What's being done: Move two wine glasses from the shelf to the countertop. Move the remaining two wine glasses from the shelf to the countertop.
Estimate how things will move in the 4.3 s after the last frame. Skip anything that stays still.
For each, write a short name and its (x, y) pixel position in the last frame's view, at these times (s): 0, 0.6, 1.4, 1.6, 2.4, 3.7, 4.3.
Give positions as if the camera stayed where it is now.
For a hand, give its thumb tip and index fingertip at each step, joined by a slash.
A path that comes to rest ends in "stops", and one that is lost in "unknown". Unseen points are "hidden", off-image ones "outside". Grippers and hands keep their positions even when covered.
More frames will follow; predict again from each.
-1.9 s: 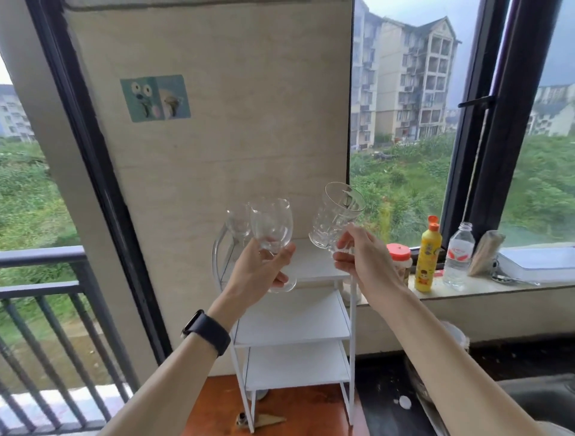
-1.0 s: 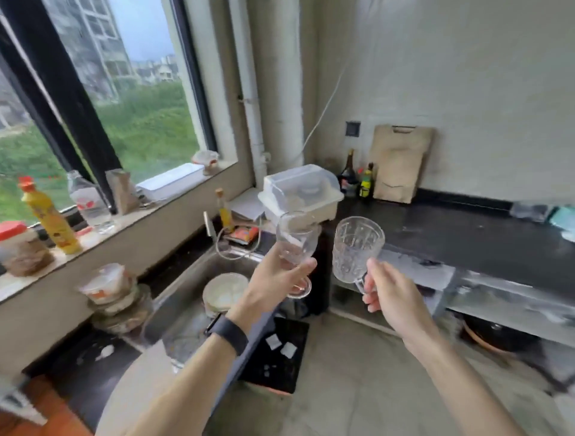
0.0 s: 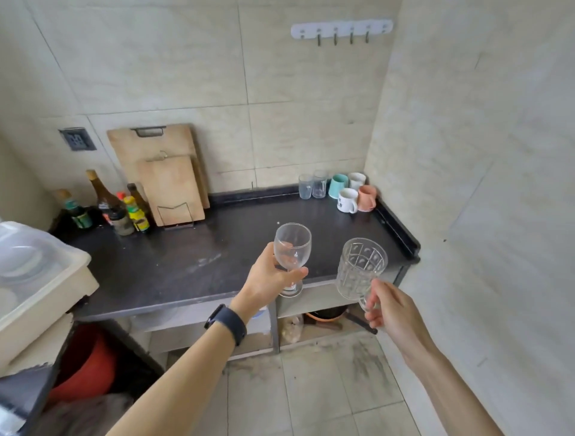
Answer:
large clear wine glass: (292, 253) (328, 224) (318, 203) (314, 195) (311, 190) hidden hidden
patterned glass mug: (360, 270) (367, 221) (335, 204) (331, 197) (327, 192) hidden hidden
left hand: (306, 271)/(294, 250) (342, 230)/(328, 223) (328, 207)/(315, 205) (326, 198)/(311, 194) (320, 195)/(307, 188) (266, 168)/(256, 161) outside
right hand: (373, 280)/(372, 309) (375, 227)/(377, 240) (339, 210)/(336, 216) (334, 202)/(332, 208) (330, 198)/(326, 203) (300, 146)/(293, 143) (101, 388)/(43, 391)

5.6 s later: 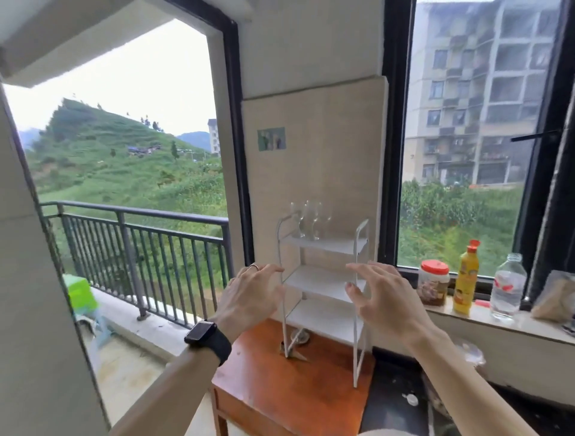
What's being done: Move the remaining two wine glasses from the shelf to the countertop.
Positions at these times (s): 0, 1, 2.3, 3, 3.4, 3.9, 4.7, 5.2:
small clear wine glass: (296, 218) (292, 212) (340, 253) hidden hidden hidden hidden hidden
small clear wine glass: (323, 220) (313, 211) (366, 277) hidden hidden hidden hidden hidden
left hand: (285, 283)/(284, 266) (296, 229)/(296, 220) (349, 269)/(354, 260) unknown
right hand: (347, 282)/(347, 262) (312, 227)/(318, 223) (368, 296)/(378, 286) unknown

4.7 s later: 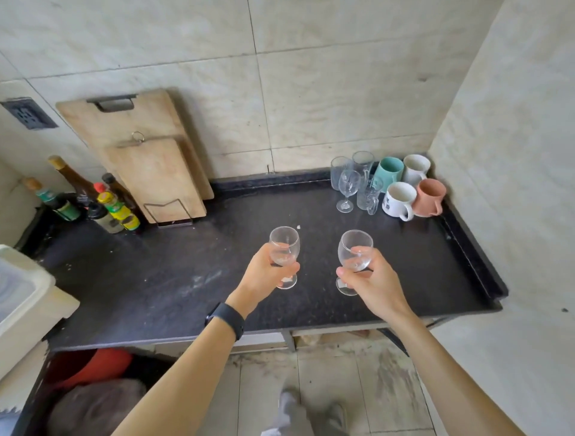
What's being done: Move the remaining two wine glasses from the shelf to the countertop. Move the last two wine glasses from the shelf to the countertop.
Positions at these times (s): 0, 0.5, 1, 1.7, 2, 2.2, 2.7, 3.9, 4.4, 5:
small clear wine glass: (285, 252) (290, 231) (293, 186) (300, 165) (300, 167) (300, 166) (297, 158) hidden hidden hidden
small clear wine glass: (354, 256) (329, 233) (317, 185) (316, 163) (316, 163) (315, 163) (311, 151) hidden hidden hidden
left hand: (296, 266)/(290, 252) (299, 247)/(292, 239) (304, 196)/(293, 187) (304, 178)/(298, 168) (305, 179)/(297, 168) (300, 184)/(292, 172) (284, 194)/(280, 190) unknown
right hand: (340, 271)/(349, 252) (318, 246)/(333, 238) (307, 197)/(319, 190) (309, 172)/(319, 166) (309, 174)/(319, 166) (312, 177)/(320, 170) (312, 195)/(310, 192) unknown

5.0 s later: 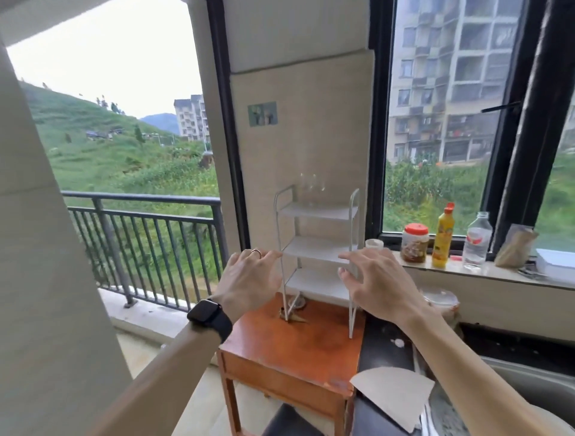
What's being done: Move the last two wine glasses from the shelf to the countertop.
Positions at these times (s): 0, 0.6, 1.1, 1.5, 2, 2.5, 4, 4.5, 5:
small clear wine glass: (305, 189) (305, 189) (305, 189) (306, 183) (305, 171) (356, 182) hidden hidden hidden
small clear wine glass: (319, 190) (319, 190) (319, 190) (320, 186) (328, 173) (395, 198) hidden hidden hidden
left hand: (281, 271)/(281, 247) (296, 210)/(297, 199) (303, 189)/(295, 179) (310, 190)/(306, 183) (310, 177)/(307, 170) (359, 194)/(364, 181) unknown
right hand: (342, 268)/(340, 252) (319, 208)/(319, 201) (312, 189)/(320, 179) (309, 187)/(320, 184) (314, 174)/(327, 169) (372, 198)/(390, 190) unknown

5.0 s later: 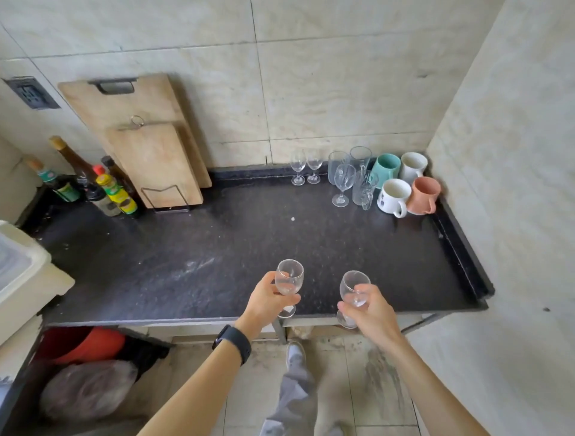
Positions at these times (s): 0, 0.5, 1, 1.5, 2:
small clear wine glass: (288, 282) (286, 218) (296, 181) (299, 173) (300, 174)
small clear wine glass: (353, 293) (325, 221) (317, 181) (318, 171) (318, 172)
left hand: (298, 298)/(289, 281) (295, 228)/(287, 217) (302, 187)/(295, 178) (306, 180)/(300, 169) (307, 179)/(301, 170)
right hand: (339, 302)/(353, 287) (316, 230)/(326, 221) (309, 188)/(318, 181) (309, 177)/(319, 170) (313, 180)/(321, 171)

